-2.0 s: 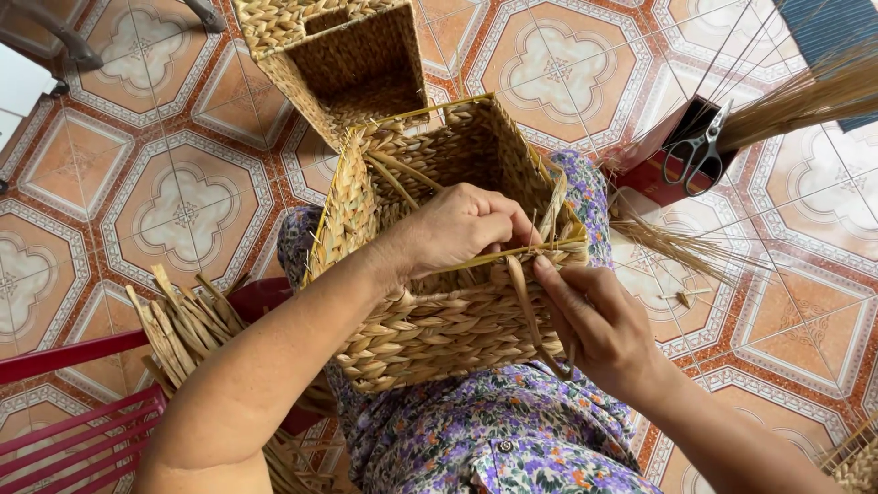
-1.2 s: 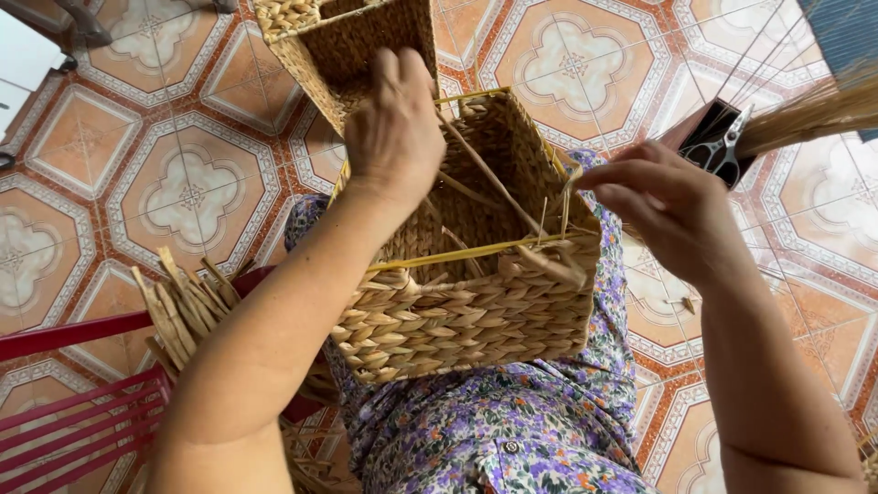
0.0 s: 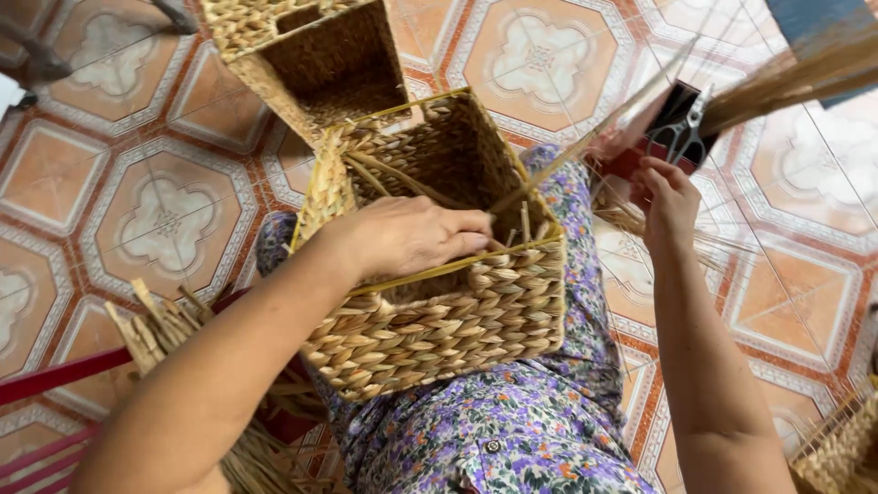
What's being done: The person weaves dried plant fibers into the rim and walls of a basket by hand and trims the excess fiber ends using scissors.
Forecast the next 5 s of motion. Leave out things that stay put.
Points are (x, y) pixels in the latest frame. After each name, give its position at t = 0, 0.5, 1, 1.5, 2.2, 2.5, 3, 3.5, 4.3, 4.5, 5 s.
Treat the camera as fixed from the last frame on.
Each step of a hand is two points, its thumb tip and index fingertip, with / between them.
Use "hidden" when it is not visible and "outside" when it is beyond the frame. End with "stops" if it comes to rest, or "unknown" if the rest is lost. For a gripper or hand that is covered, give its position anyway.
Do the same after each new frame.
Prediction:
woven basket with yellow wire rim: (428, 247) (422, 251) (422, 251) (419, 254) (420, 259) (425, 256) (427, 249) (434, 241) (439, 256) (447, 250) (427, 189)
black-handled scissors: (685, 132) (683, 137) (683, 144) (698, 296) (506, 318) (507, 315) (447, 439) (472, 424) (531, 414) (539, 291) (413, 285)
long dried fiber strand: (528, 185) (404, 221) (407, 144) stops
left hand: (481, 246)/(485, 241) (306, 198)/(304, 185) (410, 245)/(414, 227) (538, 232)/(533, 220) (539, 237)/(530, 222) (522, 211)/(512, 208) (503, 275)/(499, 250) (527, 279)/(499, 283) (349, 243)/(333, 202) (309, 218)/(297, 199) (335, 252)/(294, 187)
right hand: (646, 167)/(641, 160) (681, 170)/(698, 157) (685, 151)/(702, 131) (729, 317)/(723, 230) (626, 308)/(600, 224) (632, 290)/(602, 223) (572, 362)/(559, 306) (577, 356)/(545, 326) (617, 342)/(627, 288) (623, 230)/(618, 209) (541, 239)/(554, 195)

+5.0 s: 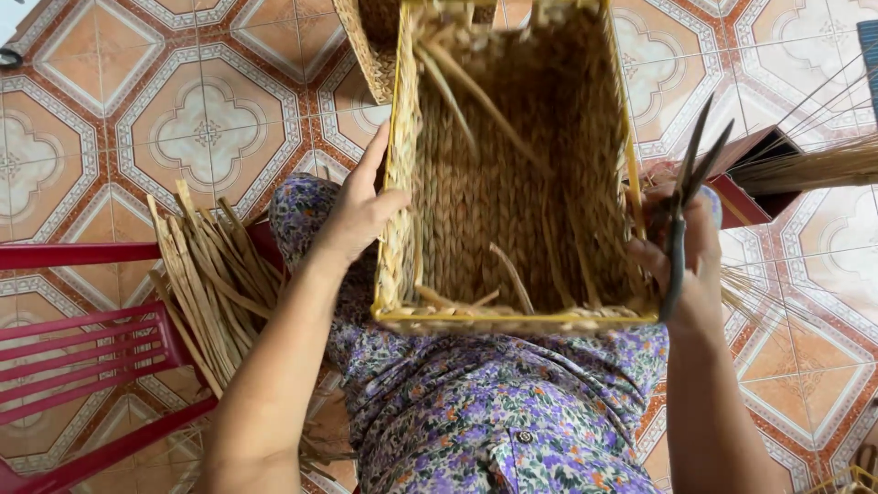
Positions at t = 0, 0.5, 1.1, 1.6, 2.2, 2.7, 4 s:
woven basket with yellow wire rim: (510, 165) (499, 153) (496, 73) (474, 45) (483, 50) (464, 54) (485, 67)
black-handled scissors: (679, 213) (612, 199) (607, 167) (583, 122) (573, 117) (577, 98) (603, 185)
long dried fiber strand: (551, 254) (551, 254) (551, 254) (551, 254) (551, 254) (551, 254) (532, 93)
left hand: (416, 196)/(391, 121) (418, 179)/(394, 128) (396, 118)/(374, 67) (398, 121)/(380, 104) (489, 250)/(493, 230) (488, 218)/(486, 203) (542, 148)/(535, 154)
right hand: (631, 242)/(655, 203) (585, 207)/(601, 183) (589, 161)/(612, 127) (558, 126)/(578, 96) (547, 115)/(572, 84) (552, 120)/(568, 84) (586, 208)/(603, 173)

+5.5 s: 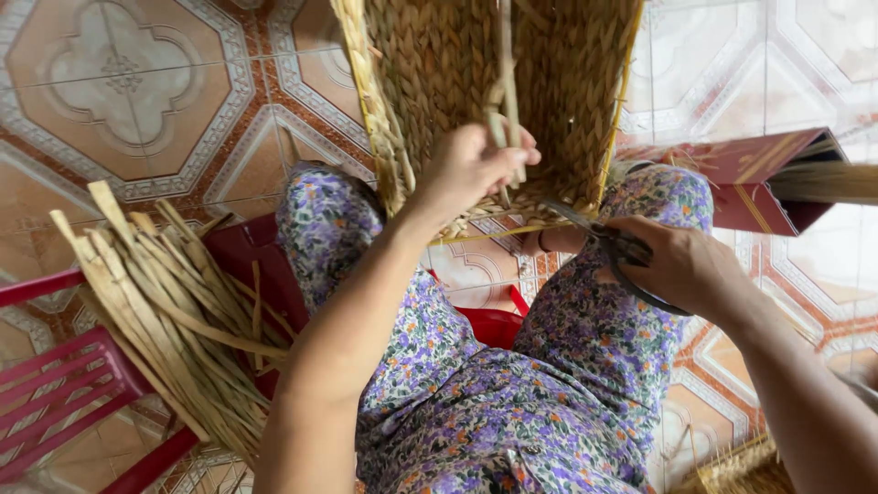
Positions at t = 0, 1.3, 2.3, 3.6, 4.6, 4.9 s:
black-handled scissors: (613, 247) (520, 237) (505, 244) (539, 244) (513, 233) (498, 229)
long dried fiber strand: (509, 89) (294, 254) (293, 255) hidden hidden hidden
left hand: (518, 154)/(521, 152) (442, 204)/(449, 209) (400, 178)/(410, 177) (429, 206)/(436, 204) (434, 200)/(428, 198) (428, 202)/(425, 200)
right hand: (601, 274)/(609, 224) (529, 257)/(519, 214) (513, 260)/(497, 225) (542, 276)/(534, 218) (518, 259)/(507, 205) (500, 252)/(488, 211)

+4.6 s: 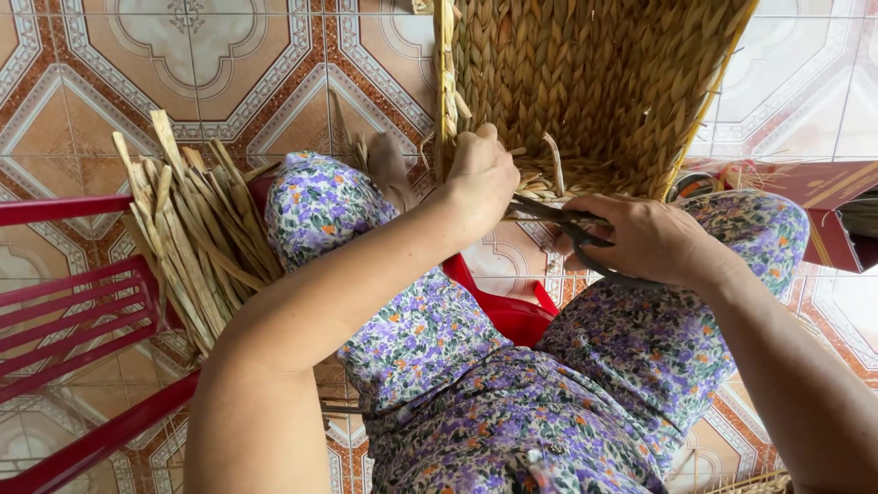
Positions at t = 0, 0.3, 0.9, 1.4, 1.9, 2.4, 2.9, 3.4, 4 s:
black-handled scissors: (571, 228) (554, 222) (568, 237) (580, 229) (578, 232) (605, 216) (579, 216) (558, 215) (638, 233)
left hand: (488, 183)/(482, 181) (480, 184)/(477, 182) (499, 150)/(498, 152) (509, 157)/(509, 160) (513, 135)/(518, 143) (497, 166)/(498, 171) (497, 167)/(501, 174) (498, 169)/(502, 172) (520, 161)/(511, 157)
right hand: (573, 255)/(569, 198) (553, 245)/(545, 202) (565, 259)/(558, 207) (570, 256)/(575, 206) (568, 254)/(564, 215) (601, 242)/(615, 194) (579, 244)/(584, 195) (558, 234)/(554, 194) (620, 268)/(638, 209)

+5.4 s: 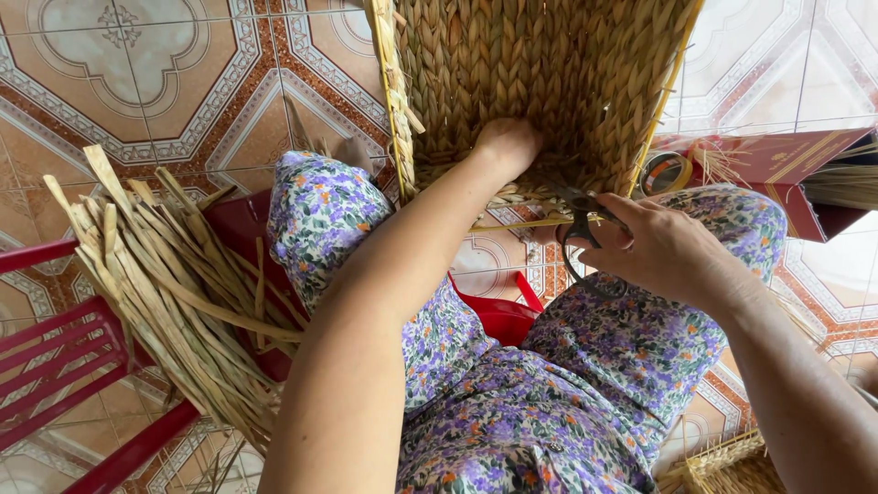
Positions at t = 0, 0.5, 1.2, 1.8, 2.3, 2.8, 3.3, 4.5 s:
black-handled scissors: (579, 220) (546, 190) (536, 186) (544, 188) (620, 239) (566, 221) (670, 227) (651, 261)
left hand: (521, 145)/(520, 151) (502, 129)/(505, 131) (503, 122)/(507, 126) (506, 68)/(513, 71) (527, 172)/(531, 155) (513, 158)/(515, 158) (538, 141)/(549, 143) (572, 205)/(570, 198)
right hand: (584, 255)/(601, 219) (542, 208)/(564, 185) (543, 207)/(556, 194) (543, 208)/(546, 178) (614, 267)/(617, 208) (565, 244)/(566, 197) (665, 276)/(664, 205) (654, 302)/(658, 233)

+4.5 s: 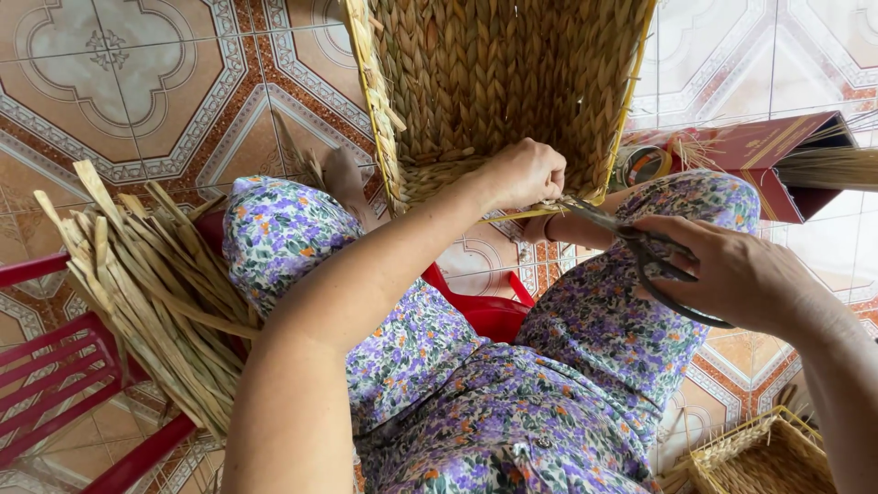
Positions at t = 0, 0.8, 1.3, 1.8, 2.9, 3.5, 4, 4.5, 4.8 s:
woven basket with yellow wire rim: (499, 96) (499, 96) (499, 96) (499, 96) (499, 96) (499, 96) (499, 96) outside outside
black-handled scissors: (634, 244) (627, 254) (641, 258) (629, 247) (614, 232) (607, 231) (698, 152) (620, 48) (591, 114)
left hand: (556, 196)/(553, 188) (546, 158)/(543, 162) (575, 161)/(566, 163) (578, 161)/(564, 159) (580, 155)/(566, 151) (579, 156)/(562, 157) (269, 65)/(219, 17) (367, 123)/(321, 61) outside
right hand: (639, 285)/(639, 216) (629, 278)/(624, 224) (661, 244)/(620, 244) (646, 227)/(615, 251) (635, 210)/(601, 237) (612, 219)/(591, 221) (673, 166)/(672, 130) (600, 62)/(623, 17) (571, 119)/(588, 76)

